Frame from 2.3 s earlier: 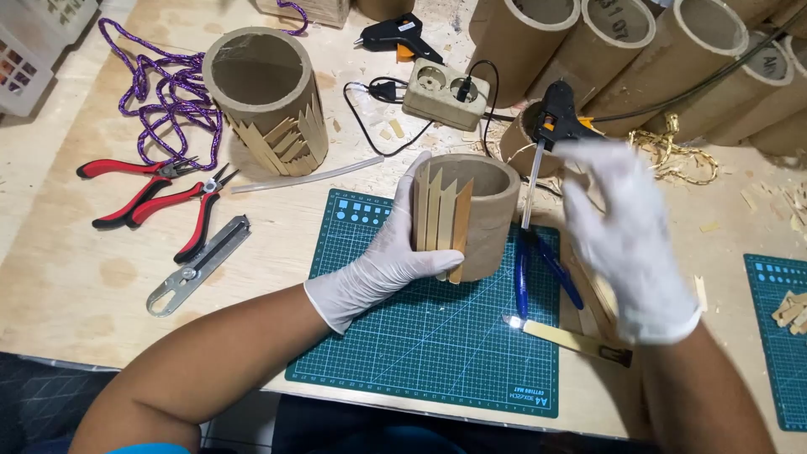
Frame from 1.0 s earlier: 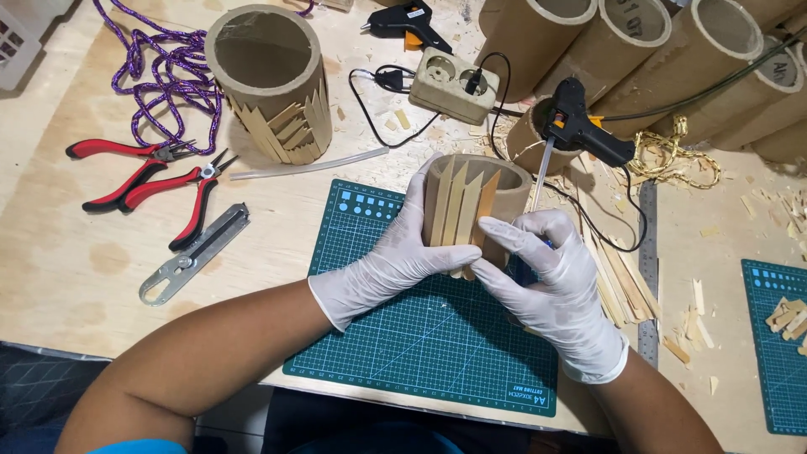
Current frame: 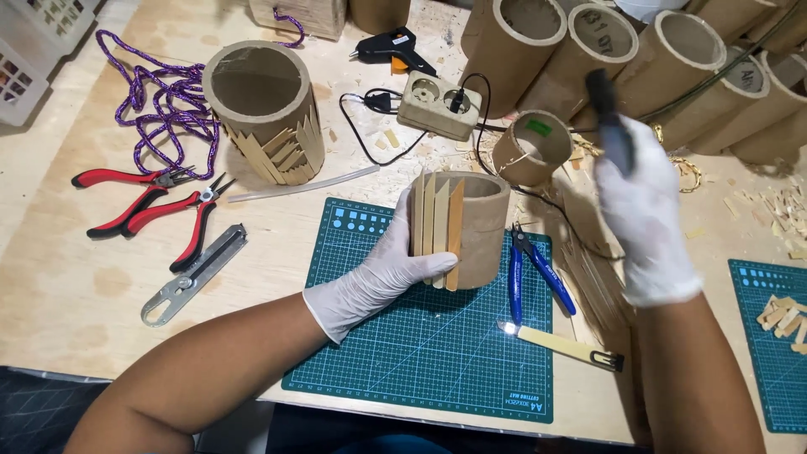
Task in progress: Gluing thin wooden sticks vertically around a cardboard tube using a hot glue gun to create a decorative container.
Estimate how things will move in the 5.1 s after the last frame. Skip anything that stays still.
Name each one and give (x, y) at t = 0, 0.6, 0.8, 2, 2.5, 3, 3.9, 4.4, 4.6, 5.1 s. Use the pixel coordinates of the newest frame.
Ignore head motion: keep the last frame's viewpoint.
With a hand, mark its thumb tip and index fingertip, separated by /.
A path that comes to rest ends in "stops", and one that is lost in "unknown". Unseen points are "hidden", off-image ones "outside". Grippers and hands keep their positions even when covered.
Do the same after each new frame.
cardboard tube with vertical sticks: (460, 231) (460, 228) (459, 227) (462, 229) (461, 230) (460, 229) (459, 225) (452, 214) (451, 213) (444, 209)
black hot glue gun with glue stick: (610, 120) (568, 283) (554, 285) (550, 282) (549, 282) (548, 283) (545, 289) (507, 305) (523, 277) (568, 127)
left hand: (451, 258)/(429, 177) (454, 253)/(422, 175) (453, 253)/(424, 180) (452, 255)/(426, 181) (452, 256)/(427, 181) (451, 256)/(428, 180) (454, 259)/(423, 173) (461, 257)/(409, 162) (460, 254)/(413, 162) (451, 225)/(412, 151)
right hand: (608, 161)/(606, 121) (554, 310)/(566, 283) (545, 315)/(549, 297) (538, 310)/(533, 289) (537, 313)/(535, 291) (537, 314)/(537, 299) (530, 317)/(528, 306) (516, 328)/(516, 296) (531, 304)/(544, 266) (566, 169)/(586, 129)

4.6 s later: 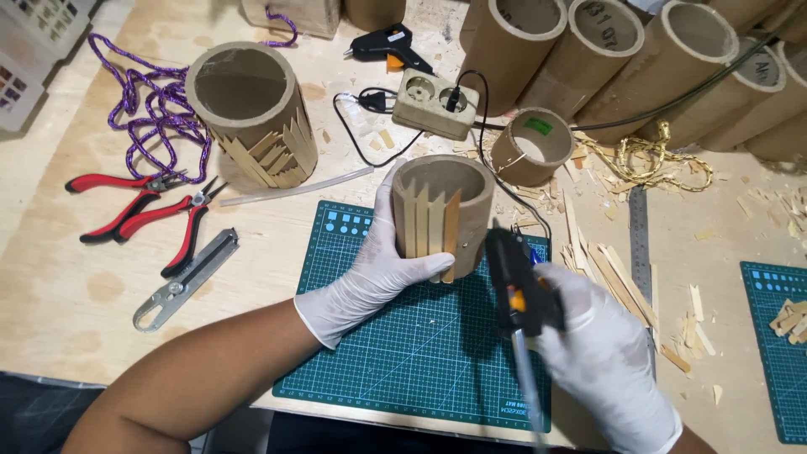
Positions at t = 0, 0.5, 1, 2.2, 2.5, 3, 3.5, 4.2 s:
cardboard tube with vertical sticks: (443, 217) (435, 213) (428, 213) (451, 239) (456, 242) (456, 243) stops
black hot glue gun with glue stick: (517, 284) (569, 126) (558, 137) stops
thin notched wooden stick: hidden hidden hidden hidden (565, 311) (524, 285) (517, 262) (488, 271)
left hand: (450, 260)/(405, 164) (440, 231)/(403, 153) (431, 239)/(396, 165) (436, 273)/(427, 180) (446, 278)/(426, 186) (447, 282)/(424, 183) (446, 280)/(427, 182) (447, 282)/(433, 190)
right hand: (527, 310)/(541, 271) (567, 169)/(588, 127) (645, 191)/(652, 158) (587, 294)/(573, 270) (577, 300)/(563, 253) (515, 273)/(524, 222) (521, 251)/(518, 221) (508, 243)/(516, 211)

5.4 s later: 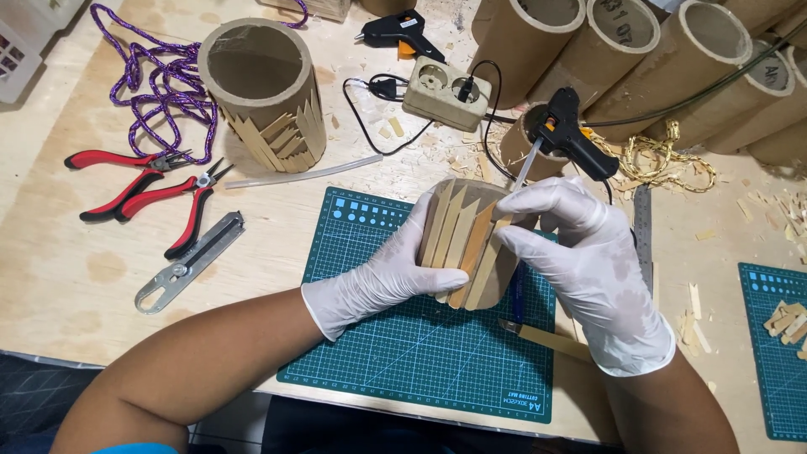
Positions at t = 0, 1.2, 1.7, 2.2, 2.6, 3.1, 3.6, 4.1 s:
cardboard tube with vertical sticks: (472, 243) (468, 242) (469, 239) (468, 227) (467, 224) (467, 221) (463, 205) (457, 201)
thin notched wooden stick: (487, 262) (483, 261) (484, 255) (486, 250) (486, 246) (485, 243) (477, 244) (483, 237)
left hand: (462, 276)/(452, 186) (462, 274)/(450, 183) (462, 272)/(445, 178) (463, 272)/(439, 165) (466, 273)/(436, 166) (466, 270)/(435, 166) (472, 273)/(421, 147) (466, 265)/(408, 141)
right hand: (502, 232)/(503, 210) (497, 227)/(502, 205) (503, 228)/(514, 175) (479, 286)/(502, 251) (476, 278)/(492, 245) (477, 273)/(493, 239) (533, 247)/(533, 210) (495, 254)/(510, 212)

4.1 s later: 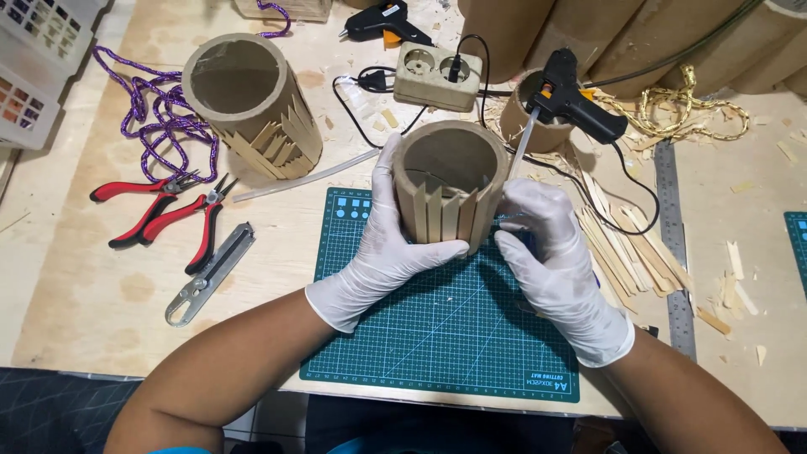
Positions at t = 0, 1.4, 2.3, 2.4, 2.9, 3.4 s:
cardboard tube with vertical sticks: (449, 187) (457, 202) (453, 202) stops
thin notched wooden stick: (479, 219) (476, 216) (463, 212) (464, 212) (466, 212) (448, 218)
left hand: (465, 250)/(392, 132) (460, 245)/(410, 147) stops
right hand: (496, 236)/(505, 191) (475, 254)/(479, 210) (491, 249)/(473, 220) (490, 249)/(474, 219) (493, 246)/(468, 215) (575, 148)/(600, 87)

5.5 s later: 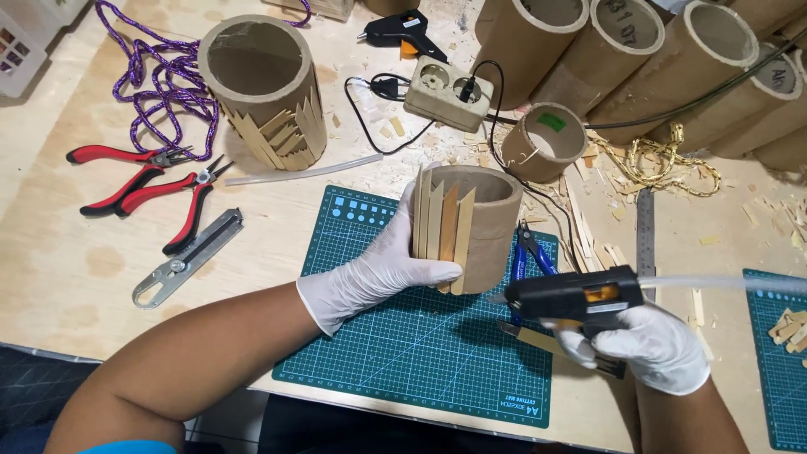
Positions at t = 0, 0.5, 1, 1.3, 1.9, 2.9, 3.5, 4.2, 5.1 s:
cardboard tube with vertical sticks: (465, 228) (467, 230) (468, 241) (467, 238) (467, 238) (468, 236) (468, 238) (463, 232) (447, 205)
black hot glue gun with glue stick: (574, 298) (575, 286) (576, 307) (568, 306) (556, 302) (556, 302) (555, 305) (552, 305) (546, 253)
left hand: (456, 272)/(432, 174) (453, 274)/(433, 175) (452, 283)/(436, 182) (451, 277)/(432, 179) (451, 278)/(434, 182) (449, 277)/(433, 183) (450, 278)/(433, 184) (450, 277)/(432, 173) (460, 261)/(397, 145)
right hand: (596, 339)/(543, 305) (594, 300)/(552, 283) (565, 336)/(556, 309) (557, 335)/(560, 328) (543, 333)/(546, 320) (539, 329)/(545, 328) (542, 334)/(540, 306) (538, 337)/(534, 315) (546, 292)/(547, 255)

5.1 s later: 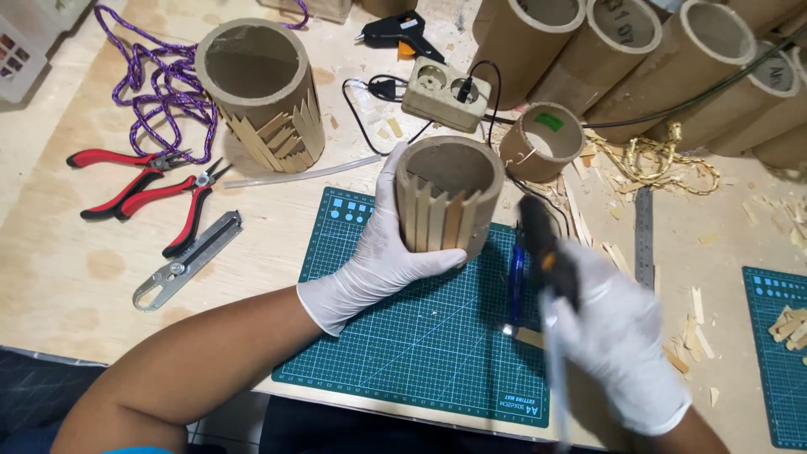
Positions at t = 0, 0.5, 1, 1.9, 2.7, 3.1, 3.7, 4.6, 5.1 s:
cardboard tube with vertical sticks: (448, 202) (439, 209) (460, 240) (476, 255) (474, 256) (473, 252) stops
black hot glue gun with glue stick: (546, 248) (572, 127) stops
thin notched wooden stick: (467, 226) (444, 229) (453, 252) (470, 268) (475, 267) (474, 263) stops
thin notched wooden stick: hidden hidden hidden (599, 274) (512, 290) (500, 275) (492, 272) (488, 269) (488, 267)
left hand: (461, 258)/(398, 143) (453, 257)/(405, 144) (466, 287)/(445, 169) (457, 296)/(450, 192) (460, 294)/(456, 187) (459, 290)/(451, 185) stops
right hand: (546, 288)/(548, 252) (585, 161)/(592, 118) (609, 280)/(602, 261) (609, 277)/(595, 267) (529, 267)/(529, 244) (523, 250)/(527, 229) (512, 245)/(511, 226) (504, 239)/(505, 222) (503, 235)/(503, 215)

